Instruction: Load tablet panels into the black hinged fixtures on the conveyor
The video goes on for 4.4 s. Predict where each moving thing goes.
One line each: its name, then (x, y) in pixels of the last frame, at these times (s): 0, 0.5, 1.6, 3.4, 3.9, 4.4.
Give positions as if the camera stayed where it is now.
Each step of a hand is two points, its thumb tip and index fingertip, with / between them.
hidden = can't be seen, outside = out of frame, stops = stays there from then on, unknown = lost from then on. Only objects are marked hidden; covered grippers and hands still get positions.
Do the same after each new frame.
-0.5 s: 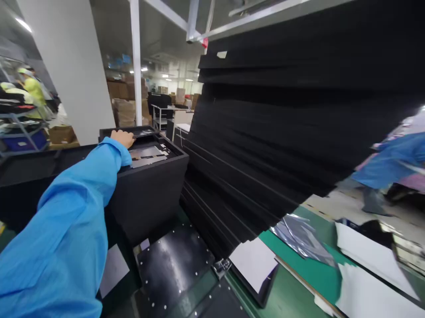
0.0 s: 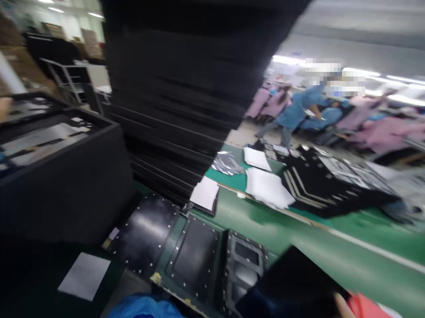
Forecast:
black hinged fixture: (216, 263) (216, 263) (222, 270) (232, 256) (232, 256) (238, 270)
glossy black tablet panel: hidden (248, 281) (241, 274) (244, 263) (248, 274) (255, 275)

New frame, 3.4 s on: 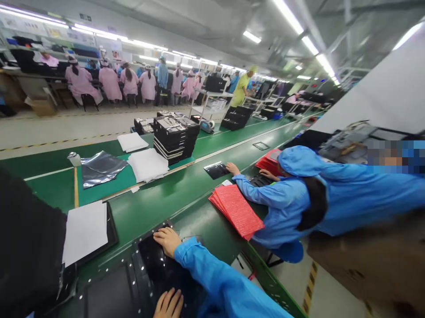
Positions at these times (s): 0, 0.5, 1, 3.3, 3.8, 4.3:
black hinged fixture: (141, 274) (141, 274) (155, 280) (159, 274) (159, 268) (159, 263)
glossy black tablet panel: (158, 263) (169, 261) (163, 271) hidden hidden hidden
flat dark scraper card: (192, 244) (192, 244) (192, 244) (192, 244) (192, 244) (190, 267)
right hand: (159, 244)/(150, 239) (185, 316)/(174, 293) (150, 314)/(155, 304) outside/(111, 317) (198, 243)/(195, 228) (198, 271)/(188, 257)

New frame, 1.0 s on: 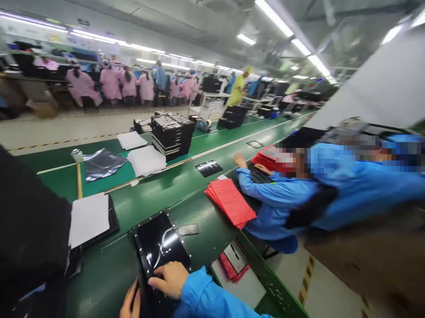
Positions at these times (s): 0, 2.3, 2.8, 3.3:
black hinged fixture: (154, 256) (158, 250) (158, 247) (158, 244)
flat dark scraper card: (188, 230) (188, 230) (188, 230) (185, 247)
right hand: (150, 279)/(155, 274) (114, 299)/(116, 284) (193, 225)/(191, 214) (193, 250)/(185, 239)

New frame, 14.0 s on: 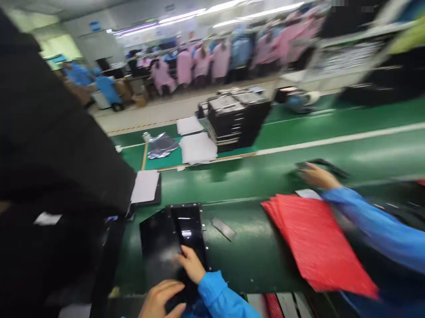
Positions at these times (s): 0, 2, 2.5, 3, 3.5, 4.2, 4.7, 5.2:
black hinged fixture: (174, 247) (175, 235) (180, 230) (184, 226) (190, 243) (188, 238) (183, 246) (182, 248)
flat dark scraper card: (224, 229) (224, 229) (224, 229) (215, 240) (211, 241) (219, 235) (220, 230) (220, 230)
right hand: (171, 255)/(167, 251) (161, 255)/(166, 249) (223, 232)/(234, 212) (220, 251)/(217, 234) (226, 248)/(222, 238) (230, 233)/(223, 229) (196, 234)/(202, 221) (199, 265)/(197, 242)

